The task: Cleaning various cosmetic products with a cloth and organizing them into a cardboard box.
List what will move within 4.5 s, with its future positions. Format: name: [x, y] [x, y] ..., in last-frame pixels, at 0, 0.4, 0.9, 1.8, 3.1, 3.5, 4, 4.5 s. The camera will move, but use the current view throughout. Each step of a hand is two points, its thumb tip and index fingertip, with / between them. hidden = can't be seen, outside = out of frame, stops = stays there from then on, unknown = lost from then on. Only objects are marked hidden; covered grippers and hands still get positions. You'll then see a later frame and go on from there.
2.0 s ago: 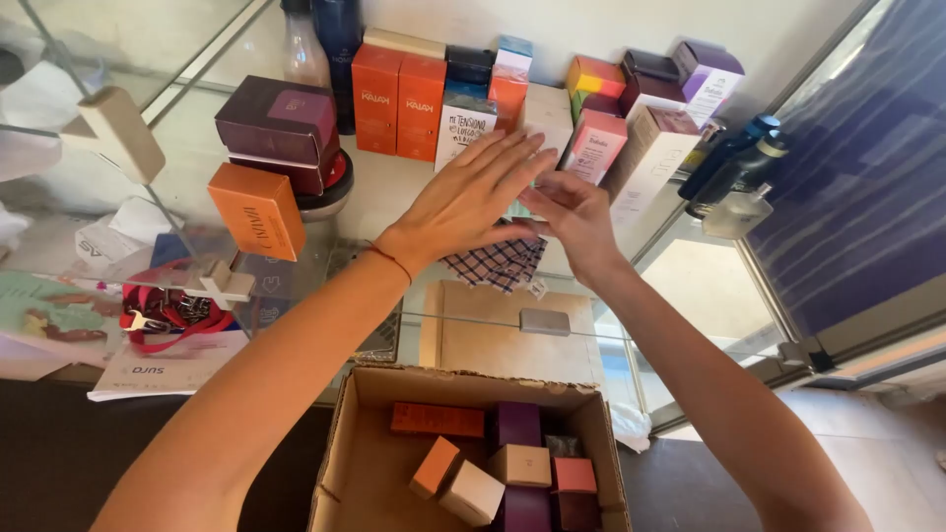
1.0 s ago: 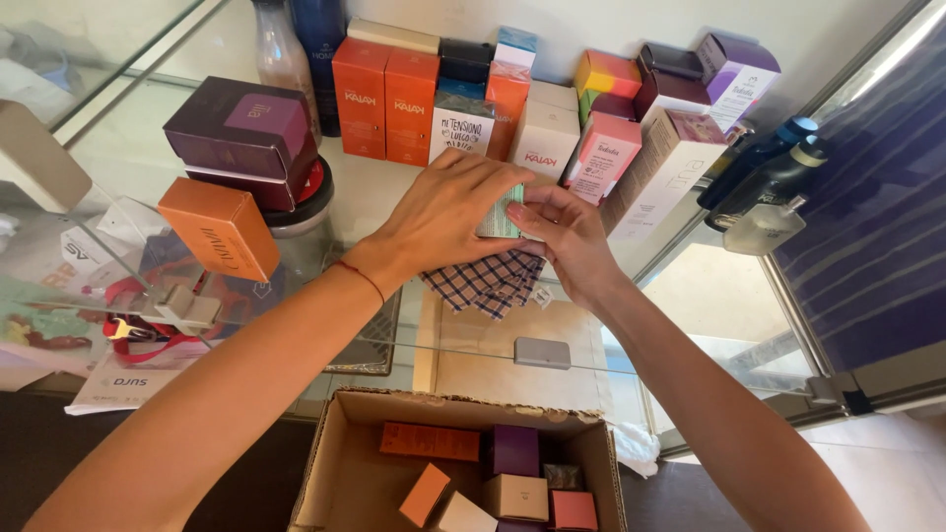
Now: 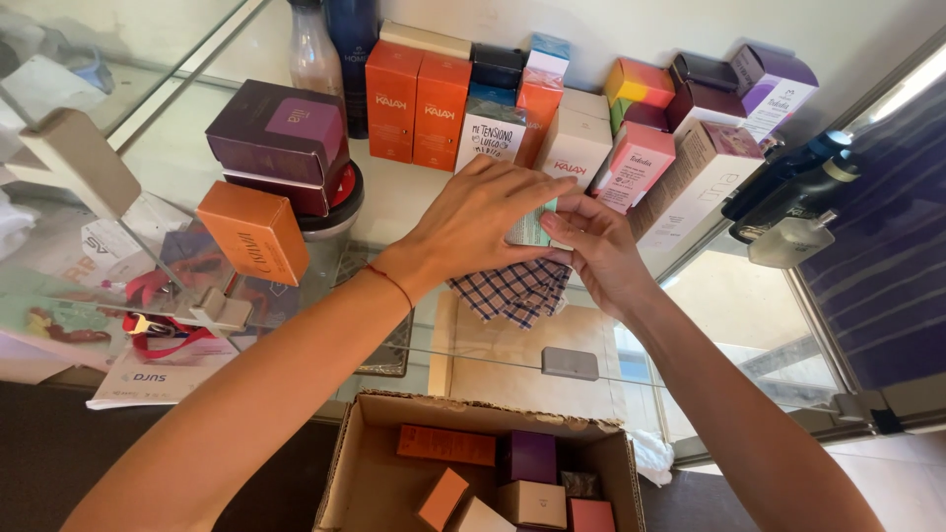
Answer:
mint green and cream carton: [529, 219] [529, 216] [526, 212] [525, 214] [524, 211] [523, 211] [526, 219] [506, 168]
left hand: [553, 248]/[581, 183] [551, 250]/[575, 179] [553, 251]/[571, 171] [553, 253]/[555, 198] [552, 246]/[560, 200] [554, 246]/[559, 197] [546, 250]/[576, 193] [569, 216]/[583, 217]
right hand: [542, 217]/[538, 207] [546, 215]/[537, 206] [562, 214]/[556, 193] [593, 213]/[551, 207] [551, 214]/[554, 225] [548, 218]/[548, 203] [544, 219]/[550, 196] [546, 224]/[560, 208]

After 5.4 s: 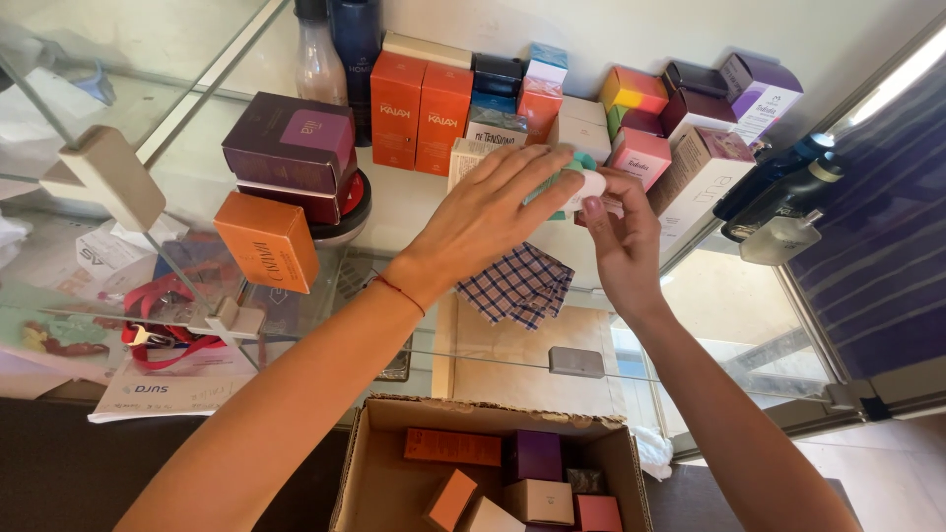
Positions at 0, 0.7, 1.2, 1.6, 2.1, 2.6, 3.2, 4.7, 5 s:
mint green and cream carton: [506, 174] [540, 219] [523, 222] [488, 203] stops
white bottle with mint cap: [585, 186] [625, 201] [567, 206] [554, 202] [575, 236] [568, 220] [559, 198] [531, 172] [534, 174]
checkered cloth: [517, 284] [517, 284] [517, 284] [505, 299] [548, 363] [563, 232] [618, 212] [545, 214] [547, 216]
left hand: [548, 190]/[581, 176] [548, 242]/[579, 184] [560, 233]/[557, 192] [553, 220]/[557, 180] [566, 247]/[584, 216] [541, 229]/[542, 222] [562, 218]/[564, 182] [518, 165]/[539, 177] [522, 174]/[543, 178]
right hand: [587, 199]/[582, 185] [664, 196]/[659, 184] [583, 223]/[598, 185] [496, 319]/[495, 274] [555, 367]/[523, 340] [556, 248]/[525, 202] [608, 210]/[622, 155] [563, 236]/[537, 190] [559, 233]/[535, 198]

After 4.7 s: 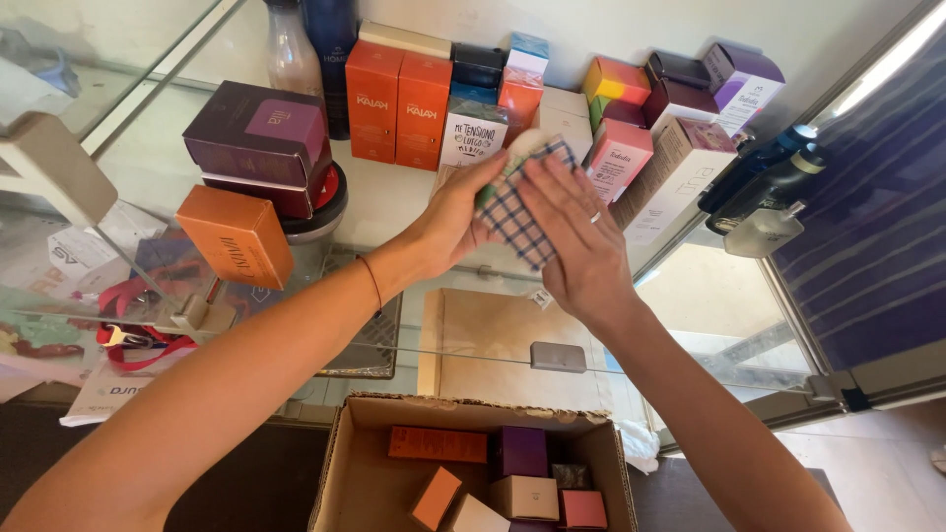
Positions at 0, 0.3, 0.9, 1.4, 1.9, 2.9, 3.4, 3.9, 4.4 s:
white bottle with mint cap: [514, 166] [519, 167] [532, 170] [538, 177] [527, 203] [539, 205] [538, 184] [535, 178] [513, 172]
checkered cloth: [525, 207] [527, 209] [540, 206] [524, 226] [550, 196] [566, 182] [518, 238] [540, 239] [538, 270]
left hand: [501, 158]/[523, 170] [506, 168]/[528, 171] [493, 139]/[548, 177] [461, 129]/[540, 162] [518, 168]/[547, 182] [531, 179]/[557, 165] [530, 180]/[548, 156] [531, 156]/[555, 168] [511, 125]/[540, 153]
right hand: [545, 230]/[519, 183] [542, 227]/[517, 191] [547, 227]/[515, 190] [531, 252]/[486, 227] [564, 222]/[538, 179] [570, 209]/[567, 154] [514, 260]/[498, 228] [508, 253]/[494, 242] [518, 267]/[510, 262]

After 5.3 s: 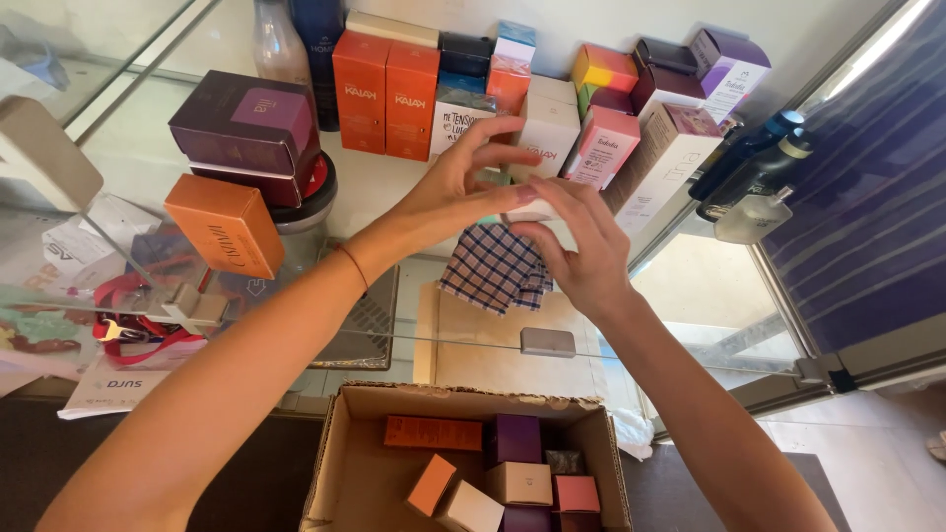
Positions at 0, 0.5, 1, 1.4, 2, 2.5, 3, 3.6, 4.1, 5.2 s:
mint green and cream carton: [482, 192] [484, 193] [487, 200] [501, 204] [501, 195] [503, 200] [498, 191] [502, 195] [507, 187] [495, 178]
white bottle with mint cap: [529, 202] [576, 160] [562, 171] [581, 168] [579, 163] [581, 170] [567, 170] [542, 180] hidden hidden
left hand: [529, 199]/[524, 123] [501, 204]/[508, 157] [500, 226]/[516, 170] [513, 231]/[530, 186] [520, 216]/[528, 144] [525, 224]/[522, 169] [518, 206]/[532, 136] [527, 215]/[542, 149] [524, 213]/[529, 163] [522, 197]/[508, 139]
right hand: [513, 221]/[534, 177] [587, 175]/[614, 133] [569, 186]/[605, 141] [598, 184]/[650, 138] [590, 174]/[627, 133] [603, 183]/[647, 137] [598, 172]/[615, 126] [561, 178]/[586, 148] [541, 185]/[548, 166] [527, 220]/[546, 185]

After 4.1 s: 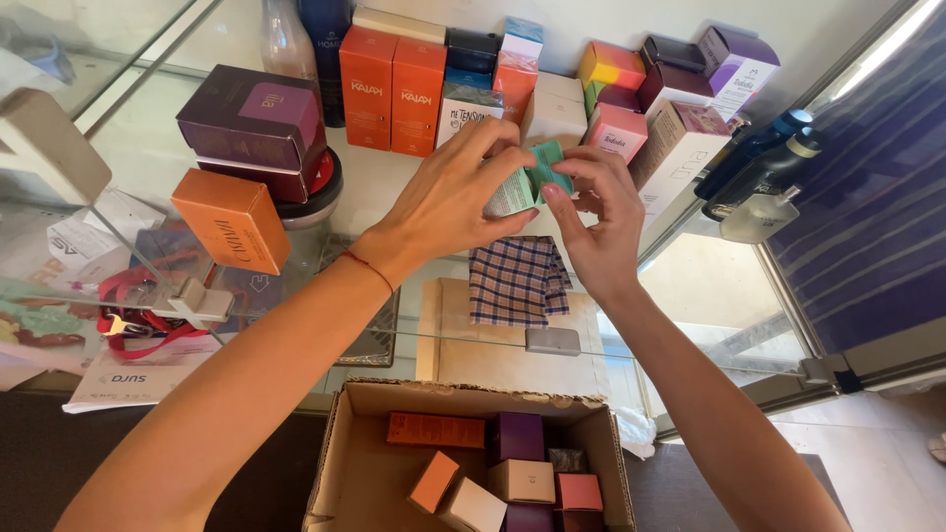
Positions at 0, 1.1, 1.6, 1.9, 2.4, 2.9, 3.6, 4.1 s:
mint green and cream carton: [514, 183] [502, 174] [502, 191] [500, 206] [494, 201] [471, 175] [483, 177] [491, 172]
checkered cloth: [519, 281] [519, 281] [594, 280] [542, 192] [573, 196] [503, 253] [522, 204] [555, 189]
left hand: [531, 210]/[536, 160] [529, 193]/[516, 135] [538, 210]/[519, 149] [547, 216]/[514, 137] [473, 140]/[498, 129] [484, 132]/[499, 138] [496, 129]/[535, 164] [492, 128]/[524, 154]
right hand: [549, 182]/[556, 163] [535, 217]/[554, 182] [591, 296]/[571, 231] [537, 208]/[511, 158] [585, 201]/[548, 162] [485, 286]/[461, 279] [516, 237]/[480, 195] [557, 235]/[552, 164]

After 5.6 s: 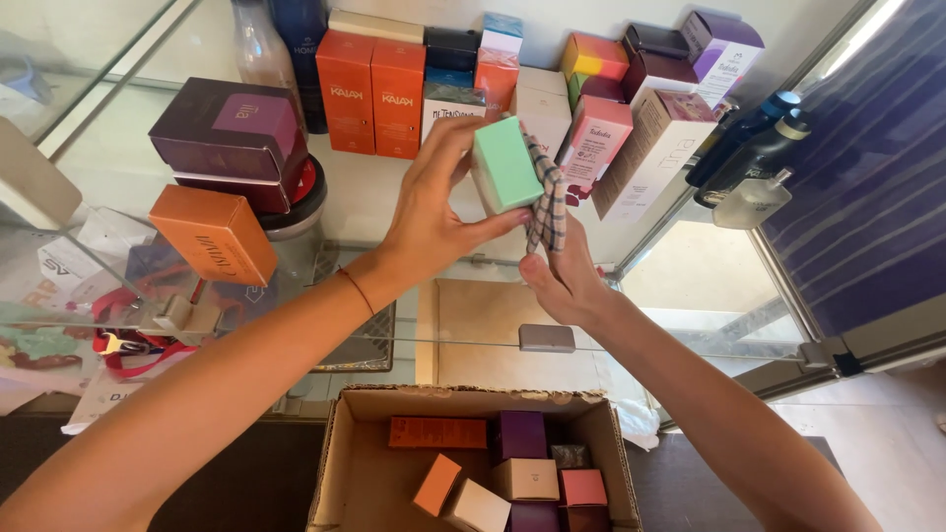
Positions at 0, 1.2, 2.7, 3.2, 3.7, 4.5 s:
mint green and cream carton: [504, 168] [483, 150] [426, 149] [393, 132] stops
checkered cloth: [545, 199] [502, 246] [505, 283] [502, 286] [516, 280] [513, 269]
small cream carton: [479, 507] [479, 507] [479, 507] [479, 507] [479, 507] [475, 526]
left hand: [529, 211]/[501, 125] [510, 180]/[471, 102] [513, 234]/[476, 238] [521, 235]/[472, 238] [539, 272]/[493, 254] [530, 243]/[479, 240]
right hand: [534, 253]/[516, 213] [558, 183]/[518, 182] [433, 162]/[435, 107] [409, 131]/[400, 84] [527, 138]/[519, 135] outside/[469, 461]

